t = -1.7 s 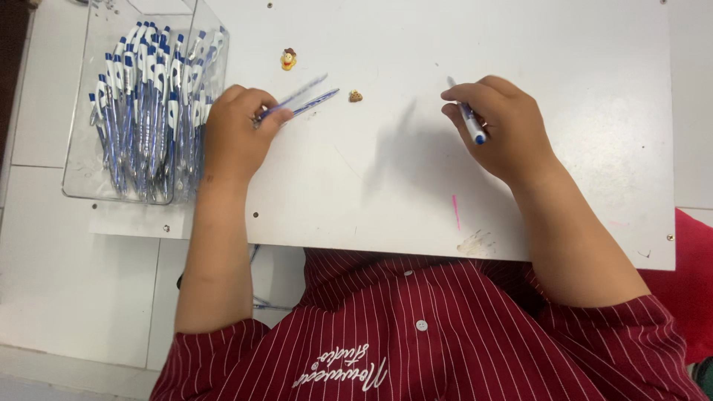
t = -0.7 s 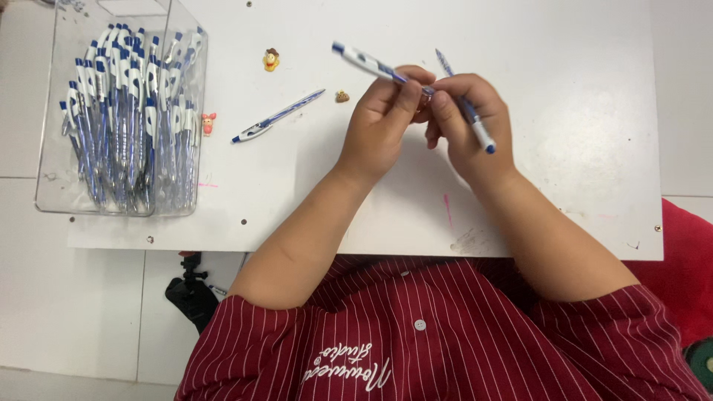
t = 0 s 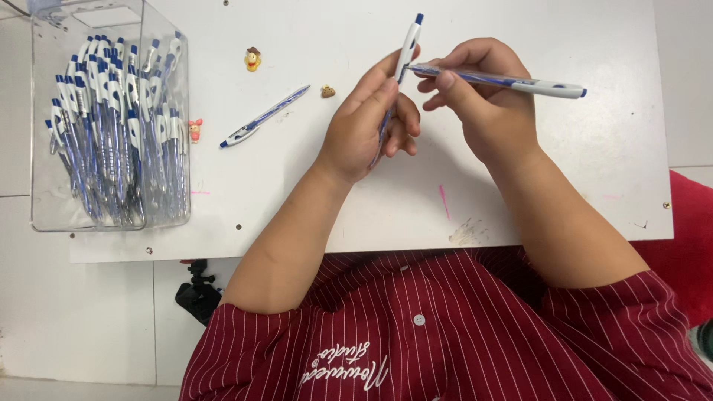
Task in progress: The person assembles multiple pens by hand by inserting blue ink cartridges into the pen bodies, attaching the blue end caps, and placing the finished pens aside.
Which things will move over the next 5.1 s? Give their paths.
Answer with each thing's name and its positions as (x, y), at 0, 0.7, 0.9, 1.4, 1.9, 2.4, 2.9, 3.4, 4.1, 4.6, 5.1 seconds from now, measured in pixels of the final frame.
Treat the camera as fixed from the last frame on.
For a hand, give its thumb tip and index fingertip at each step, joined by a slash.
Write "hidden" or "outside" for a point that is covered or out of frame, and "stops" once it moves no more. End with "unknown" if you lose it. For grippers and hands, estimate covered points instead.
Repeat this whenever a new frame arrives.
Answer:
blue and white ballpoint pen: (497, 81) (490, 94) (490, 86) (492, 95) (492, 106) (492, 109) (503, 80) (503, 101) (520, 92) (507, 74) (438, 122)
clear pen body with white clip: (396, 91) (397, 100) (392, 99) (396, 100) (401, 98) (401, 101) (404, 131) (381, 114) (381, 114) (373, 106) (373, 107)
blue pen end cap: hidden hidden hidden hidden hidden hidden hidden (419, 32) (414, 23) (471, 55) (425, 95)
left hand: (394, 81)/(416, 48) (401, 99)/(414, 51) (395, 101)/(419, 69) (393, 93)/(423, 56) (399, 103)/(413, 46) (402, 105)/(412, 52) (409, 134)/(441, 75) (387, 117)/(408, 48) (388, 120)/(402, 39) (372, 102)/(390, 45) (370, 103)/(387, 45)
right hand: (440, 75)/(450, 65) (428, 86)/(433, 81) (430, 81)/(437, 79) (433, 90)/(432, 87) (432, 93)/(421, 86) (432, 92)/(420, 86) (448, 60)/(451, 68) (447, 86)/(431, 66) (490, 45)/(457, 44) (464, 50)/(469, 60) (445, 123)/(443, 125)

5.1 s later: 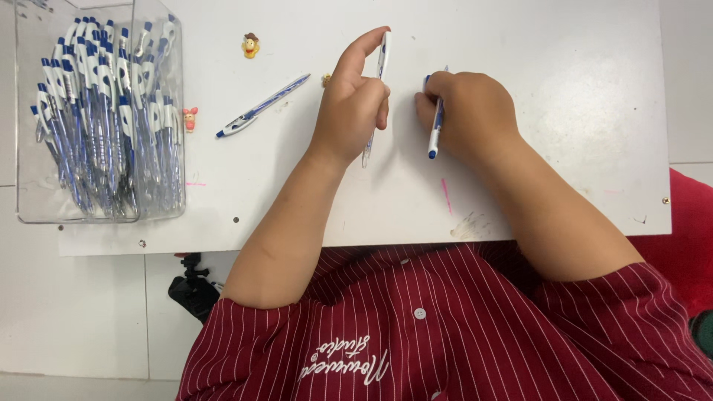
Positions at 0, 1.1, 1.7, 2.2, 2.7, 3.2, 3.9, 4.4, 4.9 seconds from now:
blue and white ballpoint pen: (439, 115) (576, 62) (625, 33) (484, 65) (475, 72) (401, 45) (499, 44) (457, 107) (517, 80)
clear pen body with white clip: (377, 98) (485, 43) (546, 34) (468, 51) (461, 59) (381, 35) stops
clear pen body with white clip: (263, 106) (263, 106) (263, 106) (263, 106) (263, 106) (263, 106) (259, 60) (342, 31) (444, 121)
thin blue ink cartridge: hidden hidden (396, 80) (379, 89) (375, 88) (376, 89) (366, 87) stops
left hand: (372, 94)/(390, 35) (425, 94)/(438, 99) (384, 83)/(396, 82) (369, 89)/(381, 82) (368, 90)/(381, 86) (368, 85)/(383, 93) (258, 70)/(261, 62) (345, 40)/(352, 33) (420, 150)/(435, 127)
right hand: (446, 116)/(445, 118) (535, 2)/(523, 6) outside/(566, 17) (464, 42)/(469, 44) (466, 66)/(468, 58) (397, 33)/(382, 38) (467, 11)/(464, 6) (396, 88)/(402, 58) (442, 101)/(443, 99)

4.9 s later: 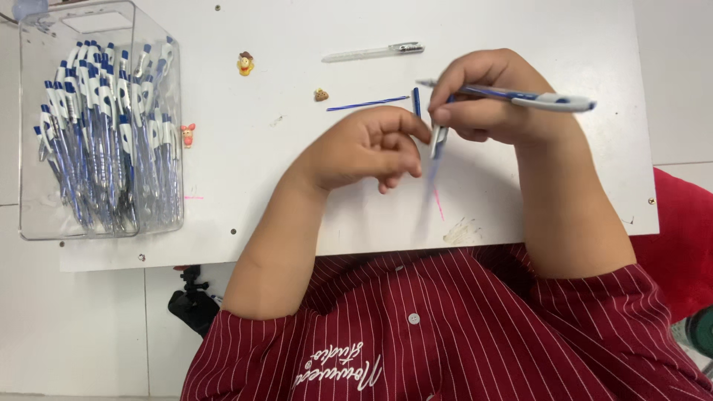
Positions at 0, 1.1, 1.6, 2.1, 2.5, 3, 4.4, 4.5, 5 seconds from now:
blue and white ballpoint pen: (507, 96) (486, 111) (507, 90) (526, 76) (484, 110) (513, 98) (504, 94) (549, 75) (656, 35)
clear pen body with white clip: (439, 136) (393, 105) (394, 137) (387, 142) (379, 129) (381, 133) (451, 51) (455, 49) (550, 18)
blue pen end cap: hidden hidden hidden (437, 64) (410, 42) (409, 41) (428, 105) stops
left hand: (417, 164)/(430, 141) (409, 106)/(399, 85) (404, 134)/(414, 74) (399, 140)/(423, 80) (389, 120)/(402, 59) (390, 122)/(397, 56) (392, 79)/(398, 98) (406, 95)/(421, 112) (360, 89)/(370, 80)
right hand: (437, 116)/(437, 114) (408, 103)/(404, 92) (445, 61)/(423, 53) (462, 38)/(439, 41) (413, 101)/(409, 81) (468, 55)/(427, 62) (454, 45)/(453, 41) (500, 10)/(496, 19) outside/(616, 5)

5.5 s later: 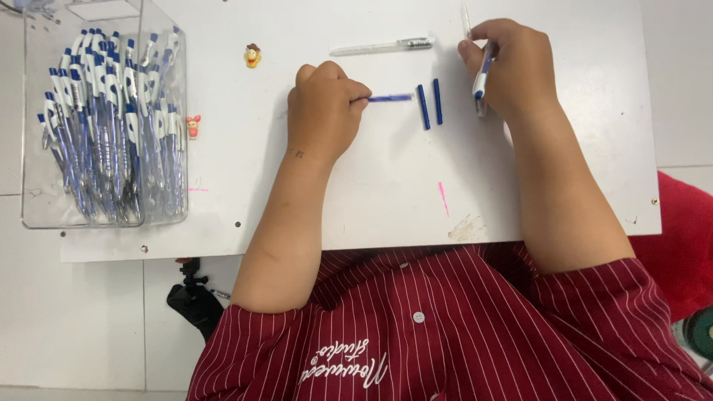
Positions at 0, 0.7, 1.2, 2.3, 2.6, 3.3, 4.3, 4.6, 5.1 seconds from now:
blue and white ballpoint pen: (486, 67) (478, 74) (495, 67) (517, 80) (523, 77) (493, 97) (539, 48) (493, 88) (512, 86)
clear pen body with white clip: (474, 61) (452, 85) (454, 95) stops
clear pen body with white clip: hidden hidden hidden (449, 83) (421, 89) (408, 85) (392, 120) (384, 115) (385, 119)
blue pen end cap: hidden hidden hidden hidden hidden hidden (442, 45) (421, 31) (422, 27)
thin blue ink cartridge: (377, 97) (372, 89) (361, 89) stops
left hand: (356, 99)/(367, 101) (362, 97)/(364, 90) (73, 92)/(65, 92) (431, 123)/(439, 124) (418, 104)/(429, 89) (409, 89)/(423, 59) (394, 122)/(427, 61) (388, 112)/(408, 48) (391, 121)/(409, 43)
right hand: (465, 44)/(470, 44) (457, 58)/(473, 45) (480, 38)/(491, 28) (454, 47)/(446, 53) (484, 26)/(444, 26) (421, 84)/(417, 73) (481, 15)/(451, 27) (423, 80)/(427, 66) (465, 45)/(436, 45)

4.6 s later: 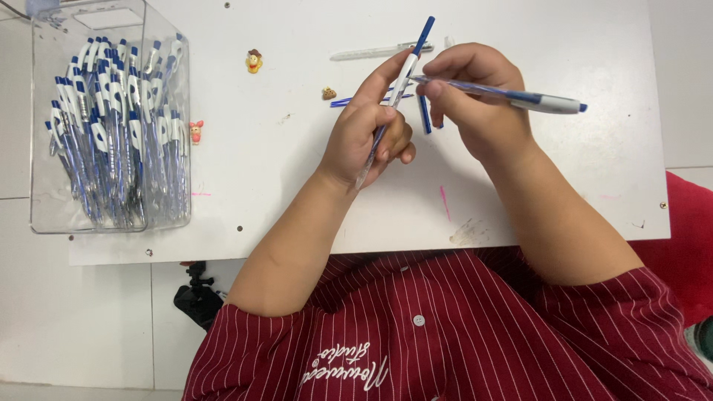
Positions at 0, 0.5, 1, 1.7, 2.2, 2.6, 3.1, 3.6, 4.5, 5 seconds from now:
blue and white ballpoint pen: (499, 94) (518, 92) (549, 55) (458, 96) (480, 95) (462, 90) (440, 84) (503, 81) stops
clear pen body with white clip: (387, 120) (390, 125) (399, 132) (381, 115) (387, 112) (299, 80) (310, 103) (359, 134) (354, 152) (354, 152)
blue pen end cap: (424, 36) (426, 32) (470, 43) (447, 74) (445, 89) (444, 105) stops
thin blue ink cartridge: hidden hidden (445, 66) (415, 34) (427, 60) (401, 77) (370, 97) stops
left hand: (391, 118)/(411, 53) (394, 127)/(412, 47) (401, 132)/(439, 76) (378, 117)/(408, 51) (381, 125)/(412, 73) (318, 74)/(321, 25) (341, 101)/(351, 78) (376, 142)/(380, 114) (96, 100)/(73, 78) (94, 153)/(95, 152)
right hand: (427, 86)/(431, 71) (470, 51)/(439, 50) (494, 18)/(490, 38) (439, 84)/(450, 65) (425, 65)/(415, 63) (425, 31)/(423, 15) (420, 50)/(420, 38) (486, 64)/(486, 50) (502, 57)/(501, 42) (508, 61)/(500, 50)

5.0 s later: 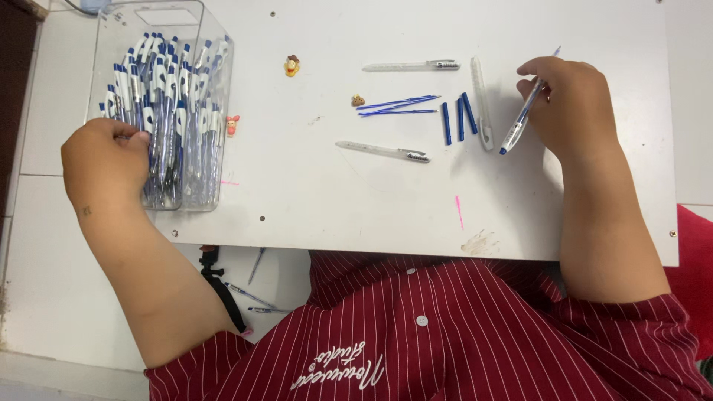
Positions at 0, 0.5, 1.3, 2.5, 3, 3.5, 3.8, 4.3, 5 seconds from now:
blue and white ballpoint pen: (528, 104) (419, 123) (474, 115) (513, 109) (545, 94) (540, 89) (532, 97) (514, 105) (535, 92)
blue and white ballpoint pen: hidden hidden (419, 87) (431, 95) (422, 103) (416, 133) (404, 124) (409, 125) (421, 134)
left hand: (138, 138)/(138, 136) (121, 140)/(123, 139) (399, 116)/(413, 96) (428, 105)/(441, 72) (418, 113)/(429, 77) (417, 140)/(458, 84) (407, 125)/(440, 66) (409, 125)/(440, 62) (420, 136)/(454, 66)
right hand: (529, 86)/(522, 75) (417, 102)/(409, 99) (437, 86)/(427, 81) (446, 91)/(443, 83) (476, 66)/(456, 73) (481, 55)/(469, 70) (482, 65)/(463, 42) (450, 87)/(445, 80) (483, 53)/(472, 49)

